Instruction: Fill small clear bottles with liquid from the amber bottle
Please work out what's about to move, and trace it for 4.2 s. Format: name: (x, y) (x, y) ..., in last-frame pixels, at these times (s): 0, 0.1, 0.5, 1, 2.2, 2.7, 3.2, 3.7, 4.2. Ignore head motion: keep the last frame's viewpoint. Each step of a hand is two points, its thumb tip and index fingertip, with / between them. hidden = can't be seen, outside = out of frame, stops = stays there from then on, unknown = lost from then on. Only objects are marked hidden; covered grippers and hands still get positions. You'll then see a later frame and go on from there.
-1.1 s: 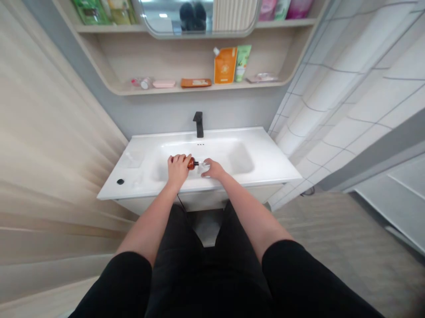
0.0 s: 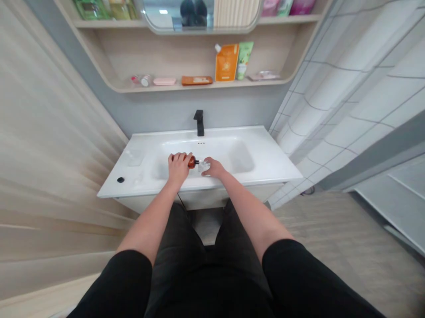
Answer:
amber bottle: (185, 161) (185, 161) (186, 161) (185, 161) (185, 161) (186, 161) (170, 154) (131, 145) (113, 151)
left hand: (187, 164)/(193, 154) (187, 164)/(193, 154) (187, 163)/(193, 154) (187, 164)/(193, 154) (187, 164)/(194, 154) (190, 166)/(190, 155) (179, 156)/(169, 150) (139, 145)/(121, 137) (117, 150)/(103, 144)

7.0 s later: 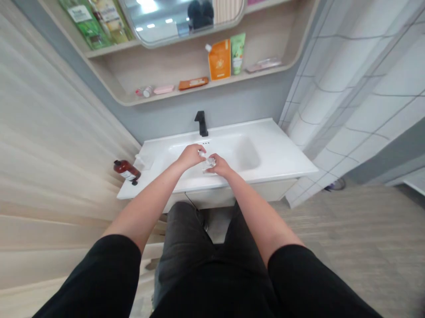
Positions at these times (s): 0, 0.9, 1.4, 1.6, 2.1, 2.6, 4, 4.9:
small clear bottle: (210, 163) (211, 165) (210, 165) (210, 166) (210, 166) (210, 167) (247, 148) (273, 138)
white pump cap: (202, 154) (208, 160) (207, 159) (208, 158) (208, 157) (207, 160) (249, 144) (279, 132)
left hand: (204, 159)/(206, 154) (208, 163)/(208, 158) (207, 168)/(210, 159) (209, 159)/(209, 158) (211, 161)/(207, 155) (211, 161)/(202, 159) (189, 173)/(187, 172) (187, 174)/(186, 174)
right hand: (205, 172)/(209, 160) (204, 173)/(208, 160) (204, 174)/(207, 161) (204, 173)/(207, 160) (204, 173)/(207, 161) (204, 173)/(207, 162) (244, 150)/(255, 144) (268, 141)/(283, 135)

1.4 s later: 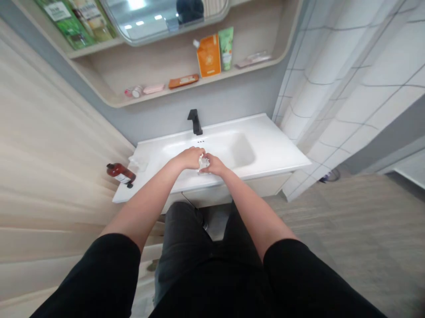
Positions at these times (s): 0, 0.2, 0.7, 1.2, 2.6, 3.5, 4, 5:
small clear bottle: (205, 163) (205, 164) (205, 164) (205, 165) (242, 145) (267, 133) (265, 135) (262, 135)
white pump cap: (201, 158) (203, 156) (202, 155) (202, 159) (243, 140) (273, 127) (270, 127) (268, 127)
left hand: (202, 166)/(205, 157) (203, 157)/(204, 156) (206, 159)/(202, 153) (206, 159)/(197, 157) (184, 173)/(183, 172) (183, 174)/(183, 173) (184, 175)/(184, 176) (157, 152)/(157, 149)
right hand: (200, 173)/(203, 160) (200, 172)/(202, 159) (200, 172)/(202, 160) (200, 172)/(203, 160) (239, 147)/(249, 140) (262, 136)/(277, 130) (262, 143)/(278, 136) (198, 169)/(204, 174)

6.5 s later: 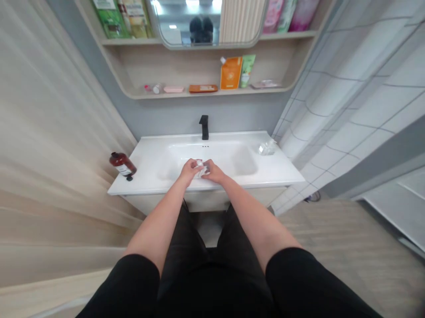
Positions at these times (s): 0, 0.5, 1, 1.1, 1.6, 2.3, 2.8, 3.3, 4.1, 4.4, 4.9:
white pump cap: (199, 163) (199, 163) (200, 163) (200, 164) (200, 162) (193, 153) (188, 158) (150, 166) hidden hidden (149, 166)
left hand: (204, 167)/(201, 162) (205, 168)/(201, 162) (205, 169)/(199, 163) (206, 169)/(201, 163) (205, 166)/(202, 162) (196, 156)/(193, 155) (192, 161)/(188, 159) (151, 168)/(148, 168) (155, 167)/(150, 166) (153, 168)/(150, 168) (132, 164)/(126, 160)

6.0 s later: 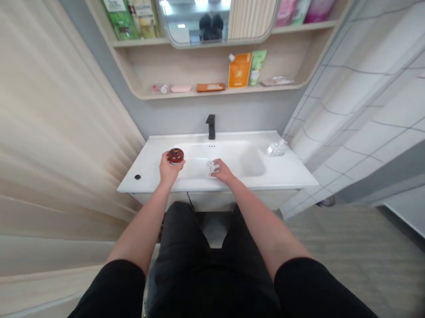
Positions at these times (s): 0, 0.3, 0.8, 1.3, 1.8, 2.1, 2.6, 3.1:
amber bottle: (175, 158) (194, 161) (196, 164) (194, 163) (193, 162) stops
left hand: (183, 161)/(170, 151) (199, 167)/(193, 155) (199, 170)/(196, 158) (198, 168)/(198, 158) (195, 167)/(199, 156) stops

